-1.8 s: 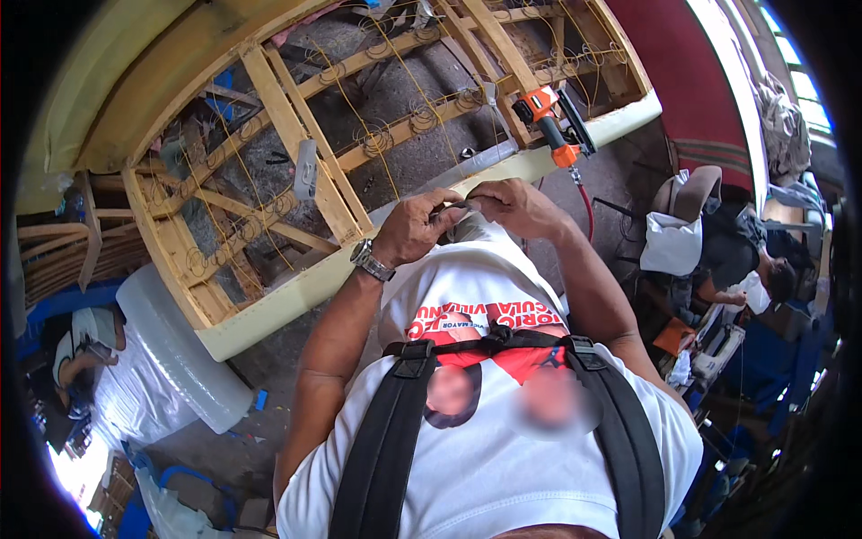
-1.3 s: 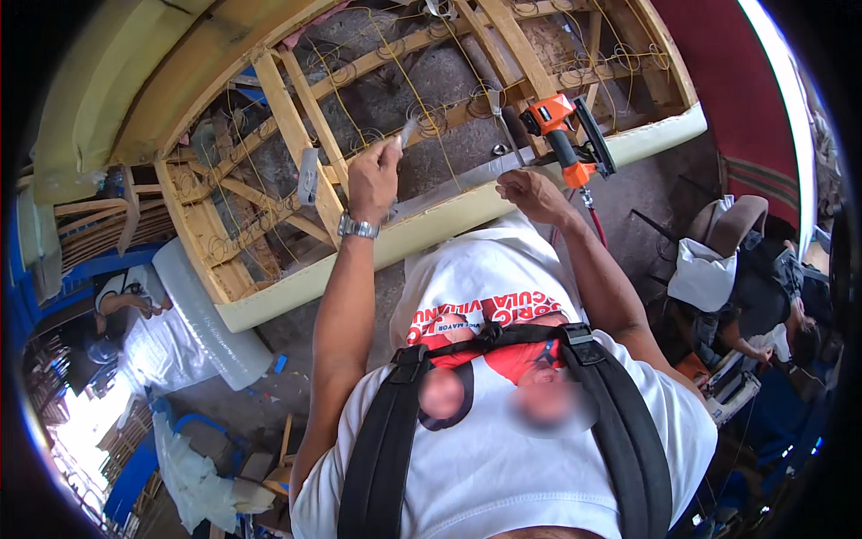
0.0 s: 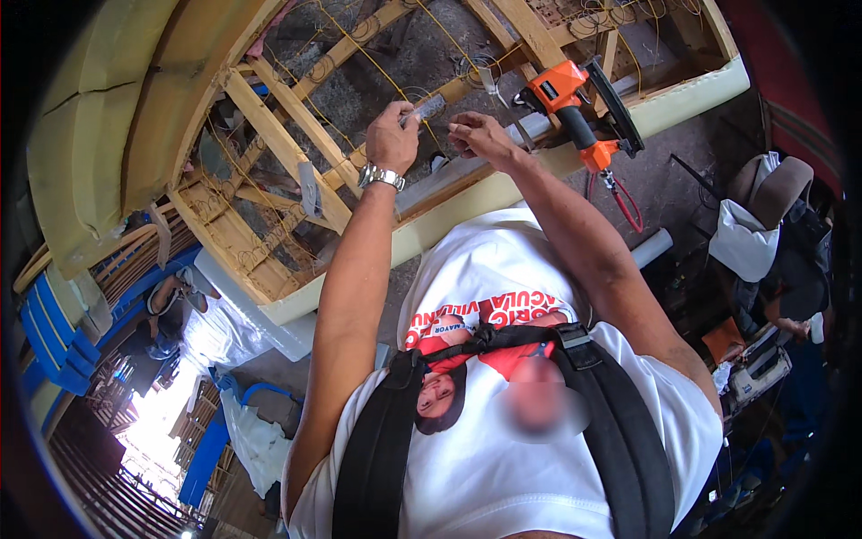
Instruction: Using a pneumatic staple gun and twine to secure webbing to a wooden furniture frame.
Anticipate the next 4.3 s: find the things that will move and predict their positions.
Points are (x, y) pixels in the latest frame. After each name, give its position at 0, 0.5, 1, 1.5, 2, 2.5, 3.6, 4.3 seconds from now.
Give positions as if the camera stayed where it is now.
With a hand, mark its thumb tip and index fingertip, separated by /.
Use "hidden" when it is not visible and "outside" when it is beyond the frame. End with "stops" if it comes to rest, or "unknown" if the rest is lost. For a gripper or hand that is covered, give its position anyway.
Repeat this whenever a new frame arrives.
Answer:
grey webbing strip: (426, 110) (429, 123) (416, 113) (420, 116) (434, 135) (421, 132) (420, 143) (418, 130)
left hand: (417, 116)/(412, 109) (437, 131)/(431, 116) (420, 120)/(410, 109) (418, 117)/(412, 113) (431, 135)/(438, 143) (439, 156)/(435, 148) (410, 139)/(425, 146) (408, 131)/(409, 140)
right hand: (450, 125)/(449, 128) (440, 134)/(426, 111) (439, 127)/(434, 117) (430, 123)/(423, 109) (444, 140)/(450, 149) (425, 129)/(440, 135) (428, 149)/(425, 141) (423, 129)/(432, 131)

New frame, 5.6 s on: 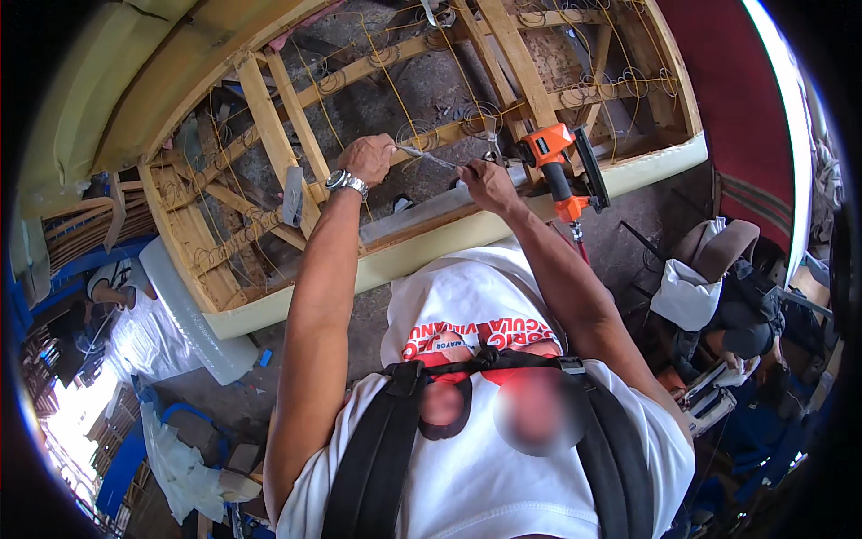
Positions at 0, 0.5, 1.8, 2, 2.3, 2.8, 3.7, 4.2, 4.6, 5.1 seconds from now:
orange pneumatic staple gun: (558, 164) (558, 164) (558, 164) (558, 164) (558, 164) (558, 164) (570, 179) (557, 162) (532, 212) (452, 214)
grey webbing strip: (428, 158) (415, 173) (402, 160) (406, 154) (424, 174) (435, 210) (461, 232) (437, 222) (418, 211) (407, 202)
left hand: (393, 148)/(389, 150) (411, 178)/(419, 180) (403, 159)/(394, 158) (380, 141)/(372, 138) (374, 140)/(366, 144) (414, 150)/(422, 156) (474, 276)/(482, 281) (452, 275)/(450, 276) (435, 272)/(434, 271) (422, 263)/(426, 263)
right hand: (459, 171)/(469, 180) (426, 195)/(427, 192) (418, 173)/(419, 161) (438, 170)/(439, 162) (470, 210)/(474, 209) (458, 282)/(460, 276) (580, 249)/(593, 230) (532, 203)/(553, 192) (491, 238)/(509, 236) (398, 228)/(421, 242)

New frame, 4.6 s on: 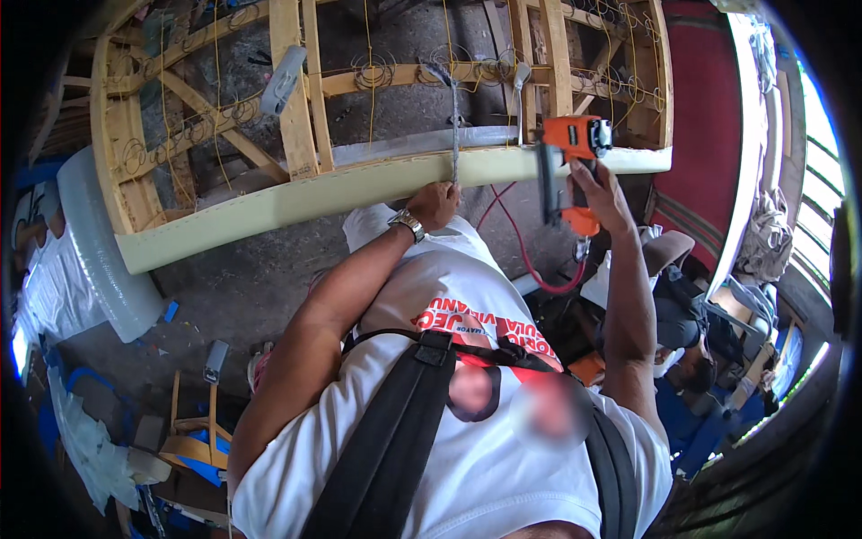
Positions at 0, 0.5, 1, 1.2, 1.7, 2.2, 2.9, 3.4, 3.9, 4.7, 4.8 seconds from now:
orange pneumatic staple gun: (574, 159) (493, 130) (470, 121) (463, 116) (455, 110) (587, 199) (641, 173) (586, 84) (588, 88) (579, 91) (579, 91)
grey webbing strip: (455, 128) (446, 115) (440, 157) (435, 158) (429, 159) (461, 120) (500, 134) (518, 161) (564, 168) (539, 157) (535, 156)
left hand: (460, 197)/(452, 198) (448, 184)/(447, 187) (443, 187)/(440, 186) (441, 183)/(436, 189) (435, 184)/(430, 192) (455, 144)/(440, 162) (504, 156)/(480, 157) (503, 225)/(490, 234) (550, 215)/(539, 215) (515, 154)/(504, 145) (511, 158)/(502, 150)
right hand: (575, 161)/(576, 168) (488, 121)/(496, 147) (450, 104)/(475, 133) (434, 91)/(461, 114) (411, 93)/(439, 112) (589, 206)/(585, 216) (654, 208)/(657, 183) (614, 119)/(625, 94) (628, 130)/(641, 110) (616, 170)/(614, 157) (616, 171)/(612, 159)

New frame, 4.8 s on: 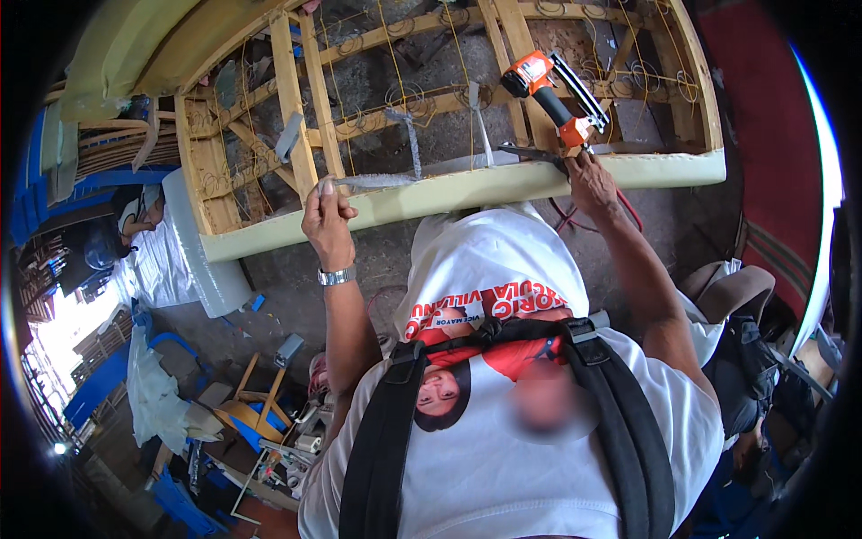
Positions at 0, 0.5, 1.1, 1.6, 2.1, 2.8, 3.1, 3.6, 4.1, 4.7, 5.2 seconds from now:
grey webbing strip: (377, 179) (362, 187) (385, 188) (367, 148) (295, 93) outside outside outside outside outside outside
black-handled scissors: (539, 155) (496, 177) (444, 185) (476, 174) (546, 167) (550, 146) stops
left hand: (329, 189)/(333, 182) (315, 185)/(322, 175) (340, 183)/(345, 175) (314, 156)/(321, 148) (294, 92)/(296, 87) outside outside outside outside outside outside
right hand: (577, 176)/(570, 162) (517, 211)/(522, 190) (475, 208)/(472, 184) (501, 203)/(505, 191) (505, 178)/(517, 181) outside/(340, 9) outside outside outside outside outside

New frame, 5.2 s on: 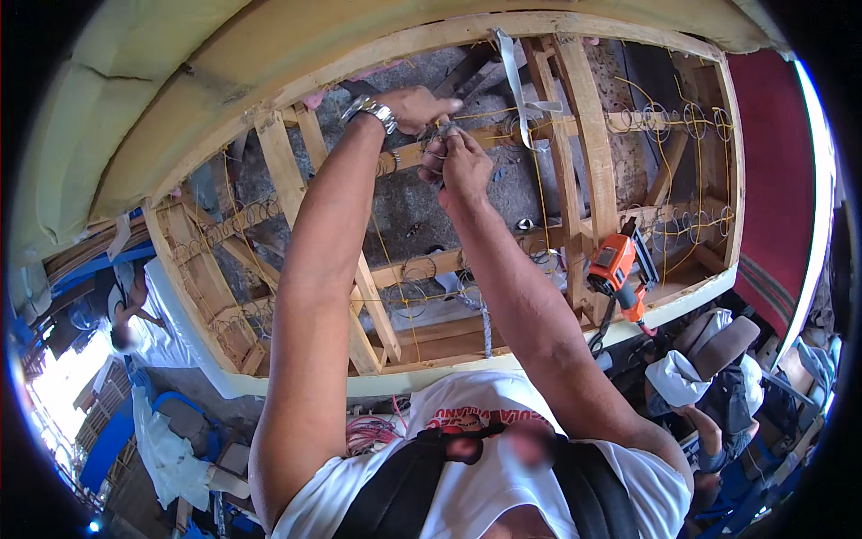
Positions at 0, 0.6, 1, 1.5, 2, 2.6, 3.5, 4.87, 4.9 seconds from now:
grey webbing strip: (446, 131) (451, 134) (453, 122) (450, 116) (445, 120) (441, 120) (450, 110) (436, 127) (435, 127)
left hand: (452, 112)/(432, 125) (462, 114)/(449, 116) (444, 96)/(428, 93) (440, 107)/(438, 112) (434, 115)/(432, 100) (437, 126)/(432, 103) (436, 105)/(434, 108) (412, 107)/(399, 102) (410, 107)/(397, 101)
right hand: (453, 129)/(443, 128) (459, 133)/(448, 124) (462, 155)/(465, 157) (455, 121)/(453, 111) (460, 132)/(450, 119) (452, 122)/(448, 109) (470, 113)/(477, 108) (478, 142)/(476, 126) (474, 143)/(473, 125)

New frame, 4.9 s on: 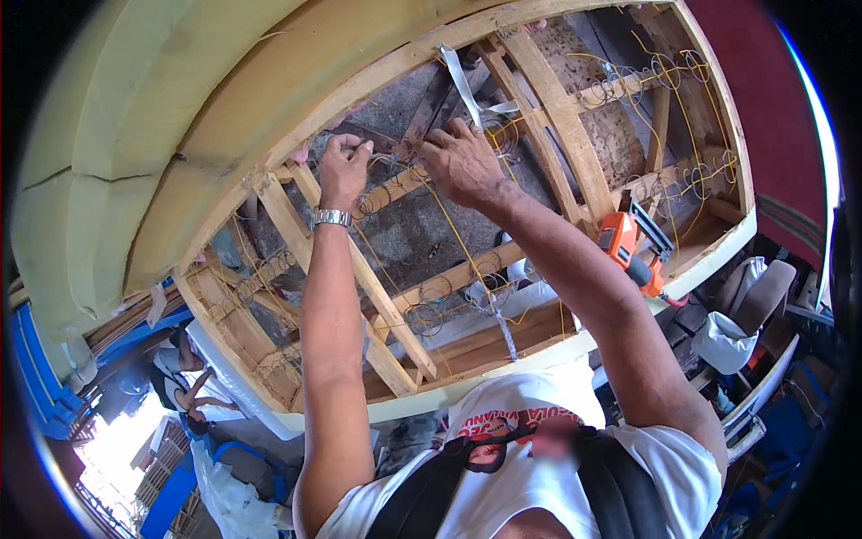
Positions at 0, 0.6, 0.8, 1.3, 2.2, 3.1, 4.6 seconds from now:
grey webbing strip: (393, 158) (359, 120) (369, 98) (360, 95) (365, 126) (345, 101) (366, 96)
left hand: (369, 144)/(358, 142) (336, 88)/(337, 86) (314, 99)/(318, 100) (362, 98)/(364, 106) (337, 106)/(340, 107) (327, 83)/(336, 88) (352, 85)/(348, 82)
right hand: (427, 164)/(424, 147) (377, 136)/(386, 138) (371, 117)/(380, 121) (370, 123)/(379, 129) (655, 239)/(653, 232) (348, 114)/(355, 101) (368, 108)/(380, 105)

